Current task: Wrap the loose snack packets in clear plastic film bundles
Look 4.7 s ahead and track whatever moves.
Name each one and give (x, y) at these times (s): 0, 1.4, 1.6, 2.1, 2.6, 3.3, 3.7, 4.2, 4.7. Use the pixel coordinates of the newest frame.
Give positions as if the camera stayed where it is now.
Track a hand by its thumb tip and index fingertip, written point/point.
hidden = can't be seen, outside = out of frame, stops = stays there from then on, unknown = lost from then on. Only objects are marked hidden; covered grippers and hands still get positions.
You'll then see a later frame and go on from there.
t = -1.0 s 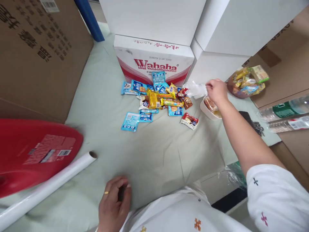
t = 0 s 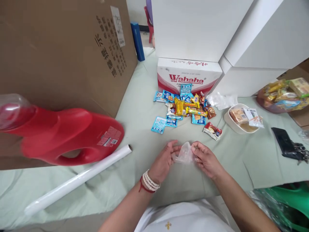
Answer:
clear plastic film sheet: (184, 153) (177, 157) (181, 160) (180, 155) (182, 160) (175, 160) (183, 165) (182, 162) (183, 161)
left hand: (172, 145)/(178, 144) (178, 153)/(177, 151) (180, 155)/(179, 153) (184, 160)/(182, 163) (170, 152)/(169, 156) (167, 152)/(167, 158) (159, 151)/(159, 156) (163, 152)/(160, 151) (165, 159)/(157, 147)
right hand: (191, 146)/(194, 150) (194, 150)/(190, 151) (192, 150)/(188, 156) (184, 156)/(183, 158) (196, 151)/(193, 151) (177, 161)/(178, 157) (207, 161)/(209, 160) (195, 154)/(193, 146) (203, 150)/(204, 144)

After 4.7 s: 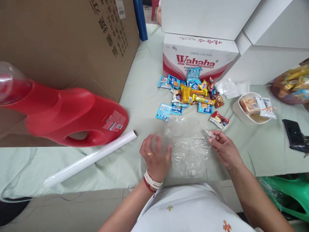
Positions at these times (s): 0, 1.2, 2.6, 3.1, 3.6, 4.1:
clear plastic film sheet: (188, 148) (190, 150) (183, 135) (184, 132) (180, 137) (188, 137)
yellow snack packet: (186, 94) (190, 121) (187, 138) (187, 138) (181, 138) (183, 138)
left hand: (170, 145)/(162, 134) (180, 160)/(173, 135) (164, 145)/(166, 147) (162, 141)/(171, 131) (165, 142)/(176, 134) (173, 135)/(168, 136)
right hand: (209, 138)/(210, 132) (197, 125)/(190, 115) (192, 128)/(191, 130) (185, 118)/(182, 114) (188, 137)/(180, 137) (188, 144)/(178, 144)

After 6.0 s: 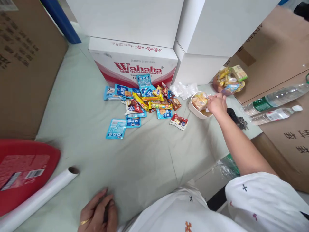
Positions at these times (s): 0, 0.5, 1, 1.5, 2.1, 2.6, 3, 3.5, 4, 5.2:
clear plastic film sheet: hidden (184, 90) (181, 89) (166, 153) (156, 158) (147, 153) (147, 159) (143, 163) (147, 164) (152, 152)
right hand: (208, 98)/(207, 98) (190, 85)/(189, 83) (185, 86)/(185, 87) (162, 156)/(167, 157) (154, 157)/(154, 155) (164, 149)/(163, 149) (156, 159)/(157, 155) (156, 146)/(159, 147) (159, 144)/(162, 145) (162, 138)/(168, 138)

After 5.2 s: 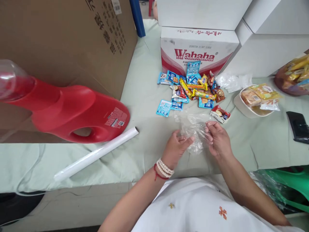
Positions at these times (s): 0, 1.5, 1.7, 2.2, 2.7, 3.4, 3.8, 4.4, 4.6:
clear plastic film sheet: (194, 132) (201, 136) (198, 137) (198, 136) (188, 146) (190, 143) (193, 143) (191, 147) (190, 149)
red and white snack packet: (179, 92) (179, 92) (179, 92) (179, 92) (179, 92) (179, 92) (179, 92) (192, 125) (190, 137)
left hand: (190, 135)/(184, 132) (180, 129)/(175, 133) (173, 125)/(171, 132) (186, 134)/(179, 134) (166, 142)/(160, 137) (181, 147)/(175, 130) (174, 148)/(172, 133) (176, 149)/(171, 132) (176, 150)/(172, 132)
right hand: (208, 122)/(210, 124) (227, 121)/(226, 123) (221, 120)/(221, 122) (219, 119)/(220, 122) (211, 117)/(212, 119) (204, 143)/(201, 130) (200, 111)/(198, 109) (193, 115)/(189, 116) (189, 134)/(188, 126)

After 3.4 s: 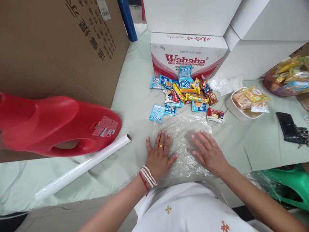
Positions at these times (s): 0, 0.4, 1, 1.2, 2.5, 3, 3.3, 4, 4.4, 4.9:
clear plastic film sheet: (184, 148) (187, 147) (186, 152) (185, 154) (180, 136) (175, 134) (176, 137) (184, 144) (191, 139) (181, 136)
red and white snack packet: (171, 97) (171, 97) (185, 131) (183, 142) (185, 143) (187, 141) (187, 143) (182, 145) (189, 140) (180, 136)
left hand: (175, 153)/(169, 135) (168, 154)/(166, 138) (170, 155)/(165, 138) (170, 156)/(165, 137) (153, 136)/(152, 135) (182, 151)/(189, 145) (182, 150)/(187, 145) (170, 146)/(166, 152) (185, 144)/(186, 140) (180, 143)/(177, 139)
right hand: (198, 148)/(195, 134) (193, 115)/(191, 113) (186, 120)/(183, 121) (182, 139)/(182, 130) (205, 134)/(202, 135) (181, 122)/(179, 115) (187, 138)/(180, 138) (189, 157)/(180, 151) (199, 142)/(194, 137) (186, 147)/(179, 145)

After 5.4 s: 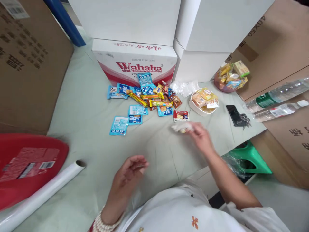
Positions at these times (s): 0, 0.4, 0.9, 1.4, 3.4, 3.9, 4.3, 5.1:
clear plastic film sheet: (182, 128) (210, 106) (207, 105) (205, 100) hidden hidden hidden hidden
red and white snack packet: (182, 128) (210, 106) (206, 105) (205, 100) (217, 87) stops
white plastic bowl of snacks: (203, 104) (203, 104) (203, 104) (198, 100) (205, 89) stops
clear plastic film sheet: hidden hidden hidden hidden (181, 87) (179, 91) (157, 151) (144, 152)
left hand: (145, 166)/(143, 159) (133, 172)/(130, 169) (135, 172)/(133, 169) (135, 175)/(134, 171) unknown
right hand: (188, 129)/(185, 123) (213, 102)/(212, 99) (211, 101)/(211, 103) (205, 108)/(206, 99) (185, 81)/(188, 81) (185, 92)/(185, 91) (169, 151)/(164, 154) (144, 155)/(146, 157)

